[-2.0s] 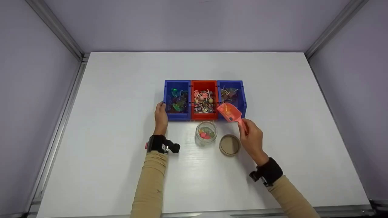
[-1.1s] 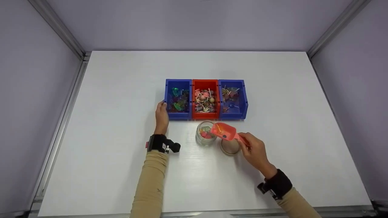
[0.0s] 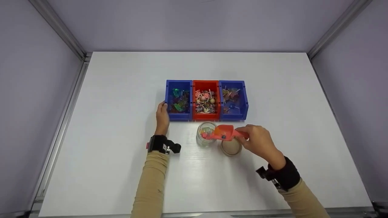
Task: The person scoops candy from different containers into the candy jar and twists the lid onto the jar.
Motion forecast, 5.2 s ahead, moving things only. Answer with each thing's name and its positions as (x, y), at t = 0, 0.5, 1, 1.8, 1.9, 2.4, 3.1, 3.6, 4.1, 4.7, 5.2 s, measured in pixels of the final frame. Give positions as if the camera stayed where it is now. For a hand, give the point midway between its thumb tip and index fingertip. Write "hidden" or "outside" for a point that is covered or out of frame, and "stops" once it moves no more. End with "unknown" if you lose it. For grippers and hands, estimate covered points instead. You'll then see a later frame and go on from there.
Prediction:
pink plastic scoop: (227, 133) (227, 132) (227, 134) (233, 131) (235, 131) (240, 116) (238, 106) (235, 106) (233, 107) (229, 108) (230, 109)
right hand: (236, 134) (235, 134) (238, 136) (244, 132) (245, 131) (250, 114) (246, 102) (241, 99) (240, 100) (236, 103) (238, 107)

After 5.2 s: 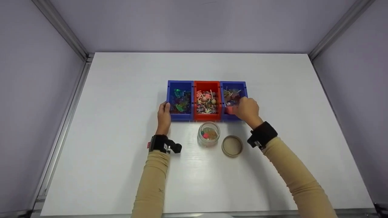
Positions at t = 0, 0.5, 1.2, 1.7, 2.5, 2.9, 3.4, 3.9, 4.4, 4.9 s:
pink plastic scoop: (231, 110) (235, 108) (234, 108) (233, 107) (236, 107) (237, 107) (238, 108) (235, 111) (231, 125) (229, 132)
right hand: (239, 108) (239, 111) (238, 113) (235, 113) (240, 114) (243, 115) (244, 115) (244, 117) (242, 128) (240, 134)

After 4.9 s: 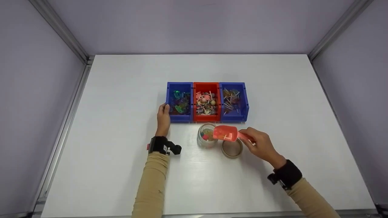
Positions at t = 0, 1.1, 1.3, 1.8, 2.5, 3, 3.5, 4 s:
pink plastic scoop: (228, 133) (227, 132) (227, 133) (227, 133) (233, 126) (241, 117) (241, 112) (238, 110)
right hand: (239, 135) (236, 133) (237, 133) (237, 134) (245, 127) (251, 118) (250, 111) (247, 108)

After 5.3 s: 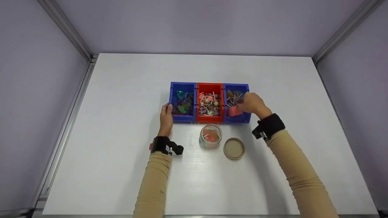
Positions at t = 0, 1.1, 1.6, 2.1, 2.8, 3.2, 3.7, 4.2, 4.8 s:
right hand: (242, 107) (243, 106) (241, 109) (240, 112) (240, 115) (238, 115) (237, 114) (238, 113) (241, 115)

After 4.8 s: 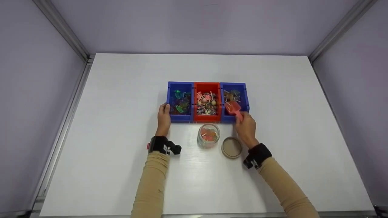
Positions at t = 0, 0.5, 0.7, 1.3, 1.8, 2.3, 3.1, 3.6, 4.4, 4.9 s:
pink plastic scoop: (234, 108) (235, 108) (236, 107) (238, 108) (238, 111) (233, 116) (227, 132) (228, 133) (229, 135) (233, 132)
right hand: (238, 114) (241, 115) (242, 115) (244, 116) (247, 119) (243, 123) (239, 136) (241, 137) (241, 138) (244, 135)

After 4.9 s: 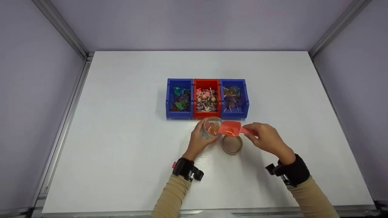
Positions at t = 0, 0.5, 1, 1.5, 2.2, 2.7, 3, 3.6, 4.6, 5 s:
pink plastic scoop: (232, 128) (233, 125) (233, 126) (235, 124) (239, 114) (242, 108) (241, 108) (239, 105) (231, 106) (232, 105)
left hand: (213, 126) (215, 123) (215, 123) (215, 123) (203, 118) (176, 97) (169, 96) stops
right hand: (244, 131) (243, 127) (243, 128) (246, 124) (250, 117) (250, 109) (249, 110) (246, 99) (238, 102) (237, 104)

